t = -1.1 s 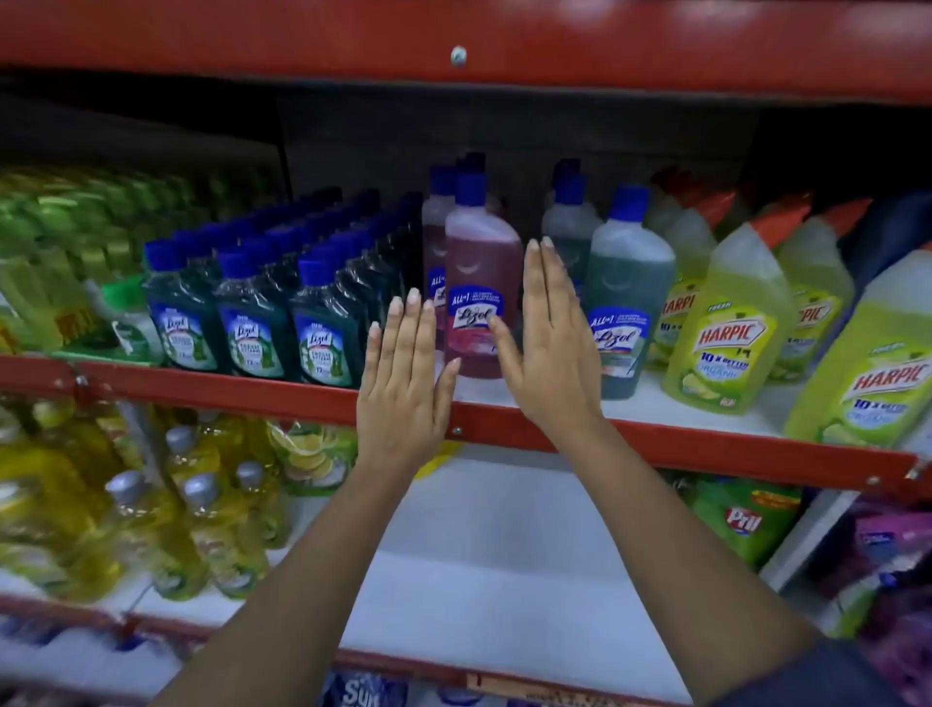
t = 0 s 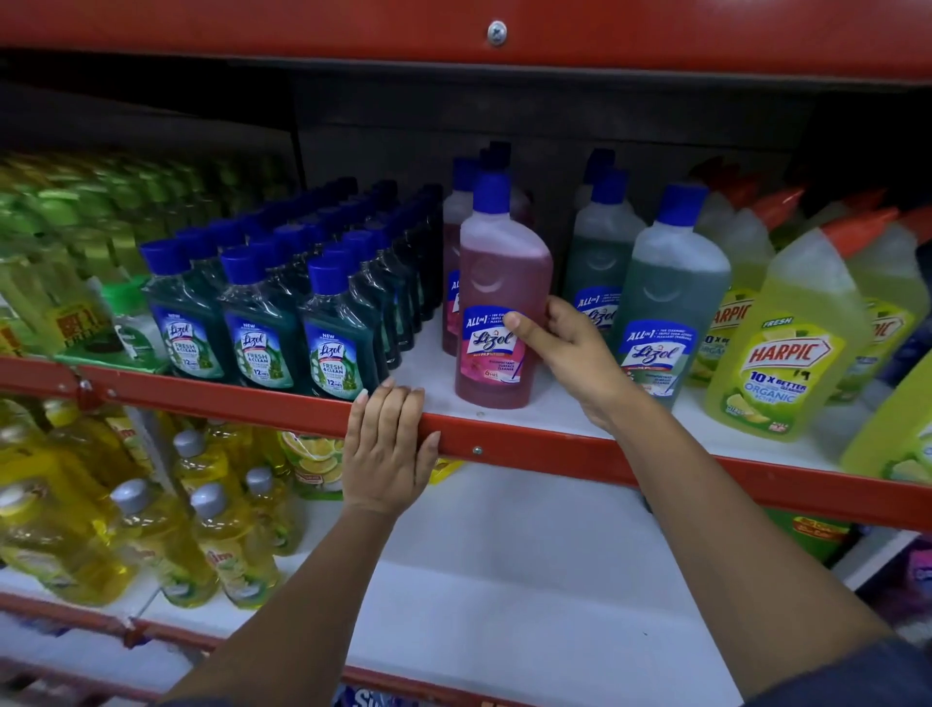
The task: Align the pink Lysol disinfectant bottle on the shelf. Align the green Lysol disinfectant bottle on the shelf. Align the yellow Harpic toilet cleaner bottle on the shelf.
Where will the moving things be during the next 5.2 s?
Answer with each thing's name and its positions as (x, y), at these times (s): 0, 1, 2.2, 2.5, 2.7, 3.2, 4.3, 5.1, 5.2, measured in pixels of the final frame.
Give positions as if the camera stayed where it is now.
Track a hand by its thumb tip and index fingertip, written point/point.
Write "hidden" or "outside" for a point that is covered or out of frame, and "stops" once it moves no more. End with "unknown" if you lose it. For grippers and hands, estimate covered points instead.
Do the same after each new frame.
green Lizol disinfectant bottle: (668, 302) (668, 302) (674, 329) stops
yellow Harpic toilet cleaner bottle: (794, 332) (794, 332) (794, 332) (794, 332) (794, 332) (789, 334) (821, 367) (831, 367) (831, 367)
left hand: (431, 416)/(411, 382) (430, 416)/(407, 384) (428, 416)/(401, 386) (430, 416)/(402, 386) (430, 416)/(402, 386) (429, 418)/(398, 389) (425, 421)/(396, 390) (461, 409)/(436, 351) (464, 397)/(451, 339)
right hand: (508, 319)/(508, 305) (605, 436)/(639, 367) (694, 359)/(676, 328) (693, 365)/(681, 336) (715, 368)/(704, 340) (788, 296)/(830, 268) (846, 330)/(842, 294) (500, 392)/(555, 336) (499, 374)/(541, 335)

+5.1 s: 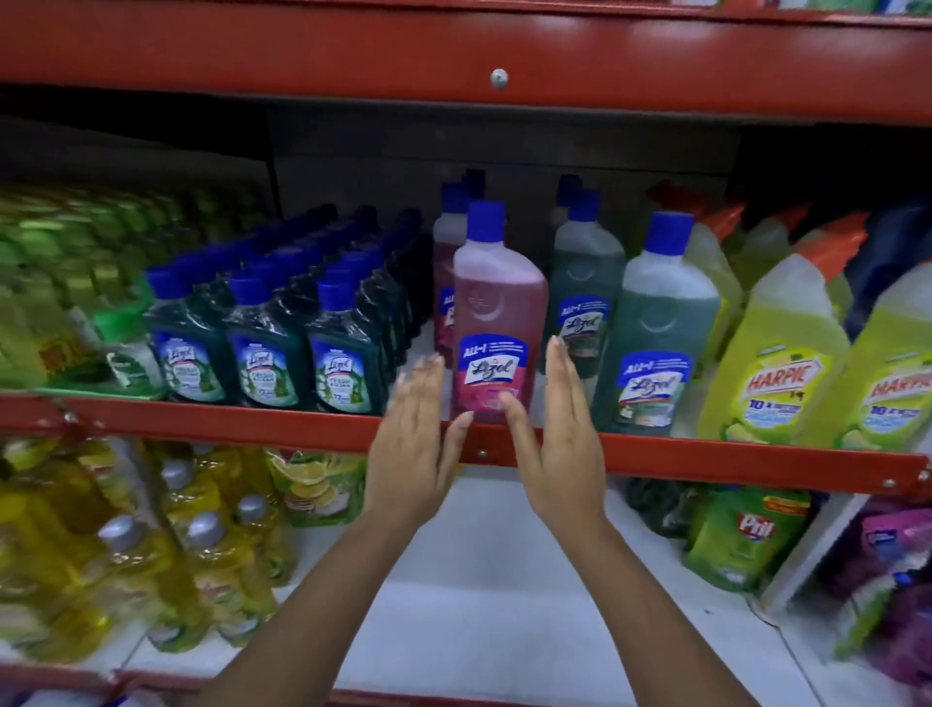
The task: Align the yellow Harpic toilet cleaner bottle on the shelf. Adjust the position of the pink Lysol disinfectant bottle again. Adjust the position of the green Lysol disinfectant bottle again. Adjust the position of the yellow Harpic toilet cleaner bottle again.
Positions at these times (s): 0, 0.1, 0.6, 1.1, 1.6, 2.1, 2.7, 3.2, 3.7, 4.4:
pink Lizol disinfectant bottle: (497, 318) (497, 315) (467, 314) stops
green Lizol disinfectant bottle: (660, 329) (660, 329) (660, 329) (660, 329) (660, 329) (650, 327) (617, 325) (622, 326) stops
yellow Harpic toilet cleaner bottle: (782, 354) (782, 354) (782, 354) (782, 354) (782, 354) (782, 354) (782, 354) (782, 354) (785, 351) (738, 344)
left hand: (470, 412)/(439, 361) (474, 399)/(453, 348) (414, 357)/(433, 340) (417, 355)/(431, 341) (562, 401)/(561, 373) (633, 359)/(633, 338) (595, 354)/(590, 334) (599, 358)/(610, 344) (802, 384)/(738, 350) (780, 368)/(734, 348)
right hand: (505, 393)/(550, 340) (503, 378)/(536, 341) (471, 367)/(500, 345) (467, 369)/(497, 345) (646, 392)/(677, 363) (643, 382)/(661, 366) (613, 376)/(637, 357) (615, 398)/(632, 355) (811, 395)/(844, 364) (737, 399)/(775, 361)

